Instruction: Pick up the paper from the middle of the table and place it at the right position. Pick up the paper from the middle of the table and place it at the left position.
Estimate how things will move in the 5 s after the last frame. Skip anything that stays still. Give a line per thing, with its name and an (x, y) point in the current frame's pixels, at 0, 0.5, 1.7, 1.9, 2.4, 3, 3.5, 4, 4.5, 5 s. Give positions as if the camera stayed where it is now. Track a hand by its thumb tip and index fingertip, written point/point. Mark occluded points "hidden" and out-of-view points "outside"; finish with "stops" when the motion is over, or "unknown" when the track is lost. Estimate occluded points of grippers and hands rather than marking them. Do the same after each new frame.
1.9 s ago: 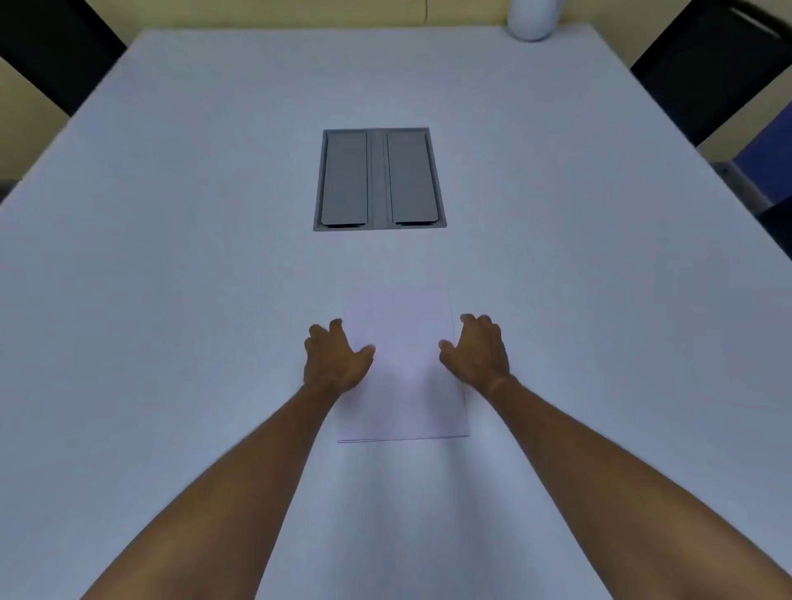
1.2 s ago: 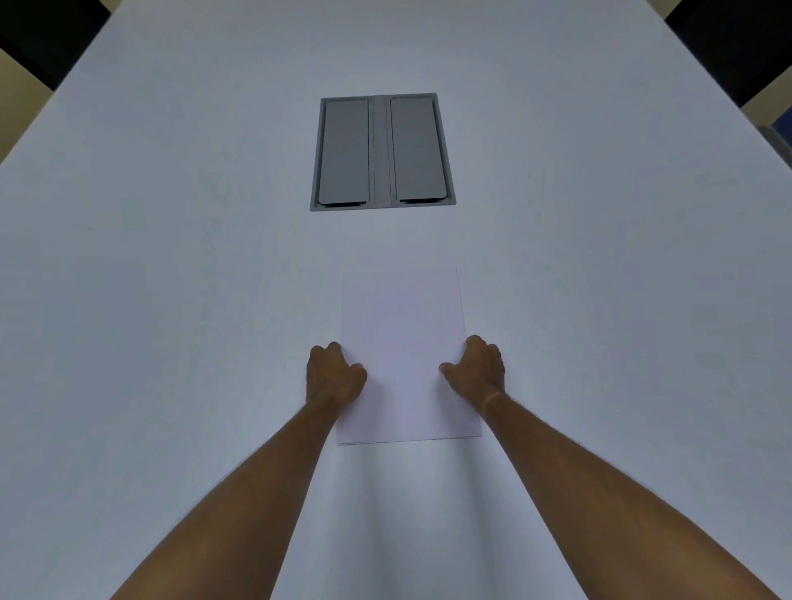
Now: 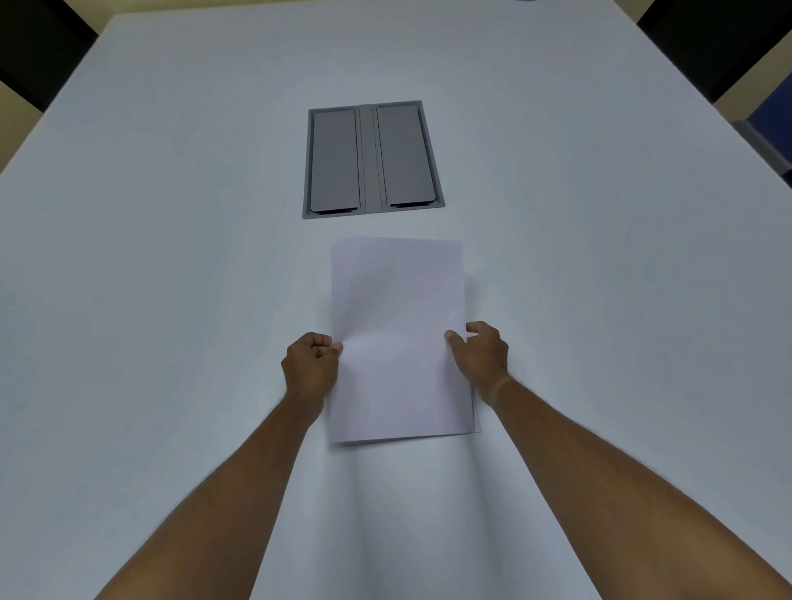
white paper sheet: (400, 336) (419, 331) outside outside (788, 286) (762, 236) (746, 277) (704, 290) (700, 292) (696, 289)
left hand: (337, 345)/(334, 347) (351, 327)/(346, 331) (717, 360)/(717, 373) (731, 345)/(735, 354) (706, 279)/(708, 282) (709, 265)/(722, 269) (669, 258)/(672, 261) (641, 276)/(642, 279) (641, 283)/(646, 285) (685, 273)/(636, 246)
right hand: (450, 329)/(467, 326) (483, 319)/(481, 329) outside outside outside outside outside (785, 264)/(787, 266) (780, 267)/(788, 268) (773, 262)/(779, 236)

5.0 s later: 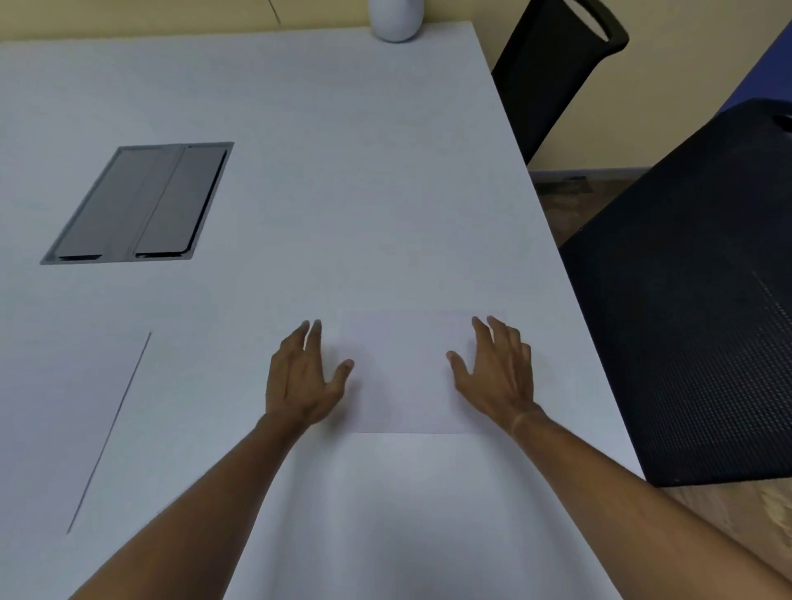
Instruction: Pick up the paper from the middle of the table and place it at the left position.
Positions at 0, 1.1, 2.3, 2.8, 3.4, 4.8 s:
white paper sheet: (52, 427) (52, 427) (52, 427) (52, 427) (65, 424) outside
left hand: (346, 359)/(311, 323) outside outside outside outside outside
right hand: (454, 352)/(479, 320) (92, 498)/(144, 376) outside/(61, 376) (51, 430)/(111, 415) (51, 436)/(116, 408) outside

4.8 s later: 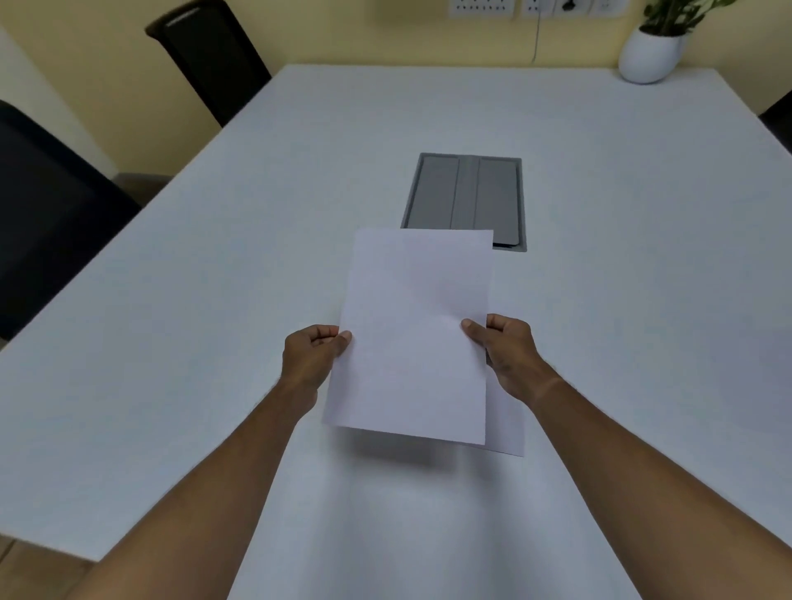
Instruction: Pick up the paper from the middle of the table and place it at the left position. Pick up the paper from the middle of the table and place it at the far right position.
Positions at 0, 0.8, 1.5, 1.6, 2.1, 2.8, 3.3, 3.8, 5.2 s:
white paper sheet: (412, 332) (151, 337) (121, 328) (123, 322) (146, 283) (181, 288) (190, 290) (192, 291) (187, 286)
left hand: (347, 335)/(343, 335) (79, 404)/(56, 411) (23, 334)/(35, 329) (27, 323)/(36, 319) (63, 277)/(64, 279) (113, 274)/(106, 274) (119, 274)/(111, 276) (117, 274)/(110, 279) (177, 294)/(189, 228)
right hand: (461, 325)/(464, 334) (209, 352)/(207, 355) (189, 280)/(190, 288) (186, 282)/(189, 287) (192, 273)/(199, 275) (219, 283)/(217, 286) (225, 284)/(228, 285) (226, 283)/(227, 287) (204, 312)/(265, 271)

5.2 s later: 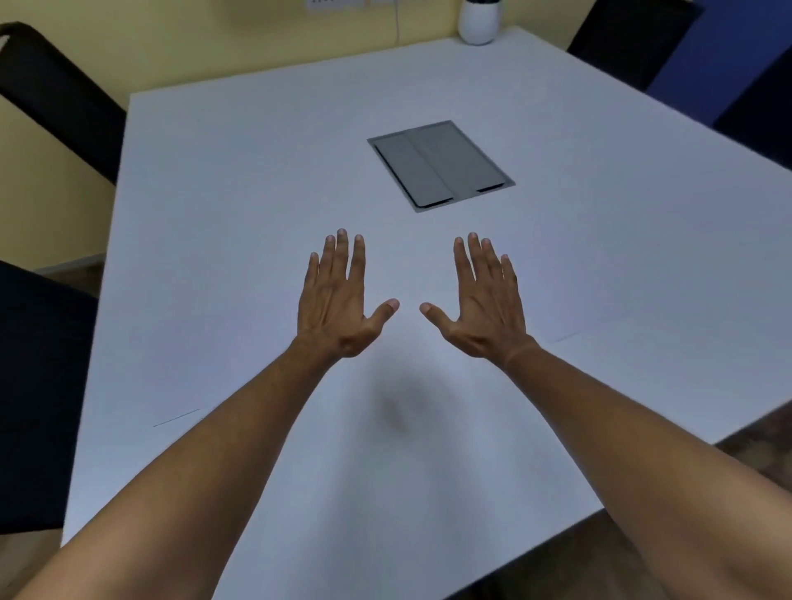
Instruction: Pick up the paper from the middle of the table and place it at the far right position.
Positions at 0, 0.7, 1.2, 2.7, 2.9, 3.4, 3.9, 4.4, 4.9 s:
white paper sheet: (551, 275) (551, 275) (551, 275) (520, 295) (518, 296) (519, 277) (553, 236) (656, 197) outside
left hand: (394, 296)/(356, 235) (646, 283)/(587, 217) (593, 254)/(547, 218) (521, 271)/(508, 277) (512, 277)/(501, 281) (516, 265)/(515, 265) (556, 218)/(561, 223) (667, 158)/(666, 168) outside
right hand: (426, 300)/(462, 238) (672, 285)/(724, 222) (633, 250)/(658, 203) (575, 276)/(581, 259) (574, 275)/(580, 258) (582, 235)/(587, 240) (637, 200)/(639, 201) (790, 164)/outside outside

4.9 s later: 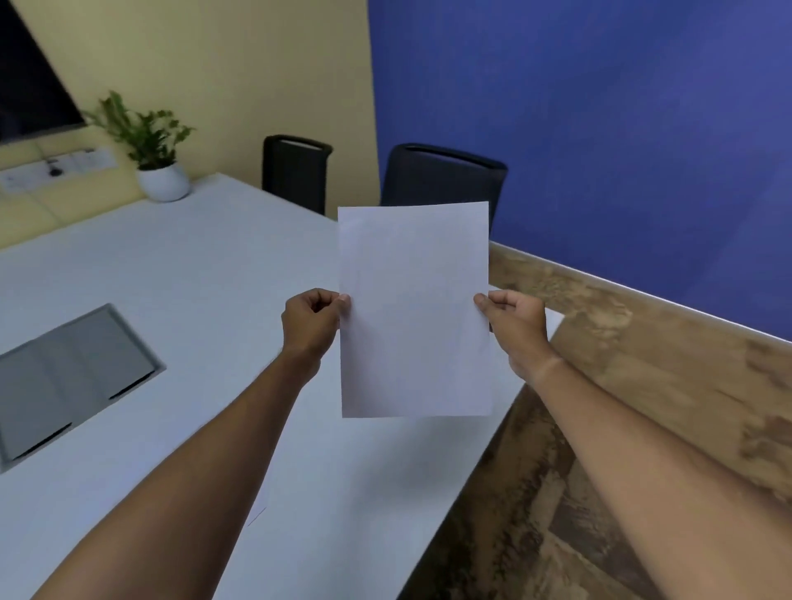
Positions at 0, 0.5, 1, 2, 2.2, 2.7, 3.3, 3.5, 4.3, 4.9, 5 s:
white paper sheet: (415, 310) (549, 257) (566, 218) (514, 148) (499, 142) (432, 133) (379, 119) (367, 119) (296, 143) (236, 168) (227, 172)
left hand: (343, 299)/(345, 308) (495, 237)/(496, 247) (522, 202)/(525, 208) (494, 136)/(498, 140) (487, 124)/(488, 131) (427, 118)/(432, 120) (380, 103)/(385, 105) (367, 103)/(375, 102) (306, 123)/(312, 122) (252, 154)/(257, 149) (244, 158)/(249, 154)
right hand: (478, 299)/(477, 302) (615, 244)/(612, 250) (620, 199)/(615, 203) (546, 123)/(546, 125) (527, 115)/(523, 119) (450, 107)/(449, 111) (391, 94)/(393, 96) (377, 91)/(377, 93) (298, 109)/(297, 112) (258, 138)/(258, 141) (252, 141)/(253, 145)

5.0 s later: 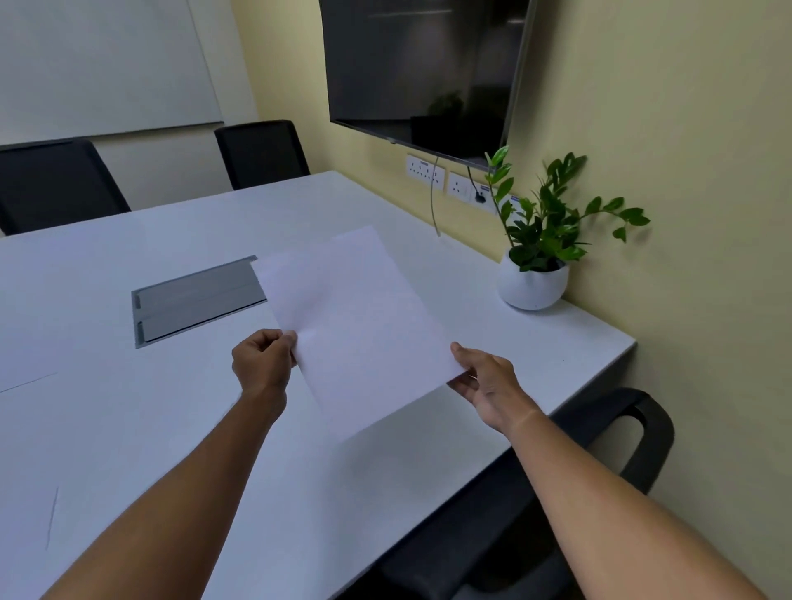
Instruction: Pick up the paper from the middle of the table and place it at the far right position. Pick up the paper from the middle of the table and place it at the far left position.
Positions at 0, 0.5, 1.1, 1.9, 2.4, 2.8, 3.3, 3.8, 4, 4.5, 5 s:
white paper sheet: (358, 330) (384, 338) (412, 373) (407, 394) (399, 398) (399, 398) (399, 398) (399, 398) (399, 398) hidden hidden
left hand: (290, 338)/(290, 342) (331, 331)/(329, 333) (353, 317)/(349, 319) (344, 341)/(346, 342) (345, 342)/(339, 338) (361, 339)/(342, 323) (354, 325)/(335, 288) (323, 312)/(281, 259) (295, 324)/(235, 259) outside unknown
right hand: (450, 349)/(449, 354) (420, 358)/(422, 357) (437, 374)/(442, 373) (436, 398)/(443, 403) (436, 399)/(441, 404) (419, 358)/(425, 367) (377, 328)/(403, 294) (338, 311)/(371, 252) (309, 323)/(341, 249) outside unknown

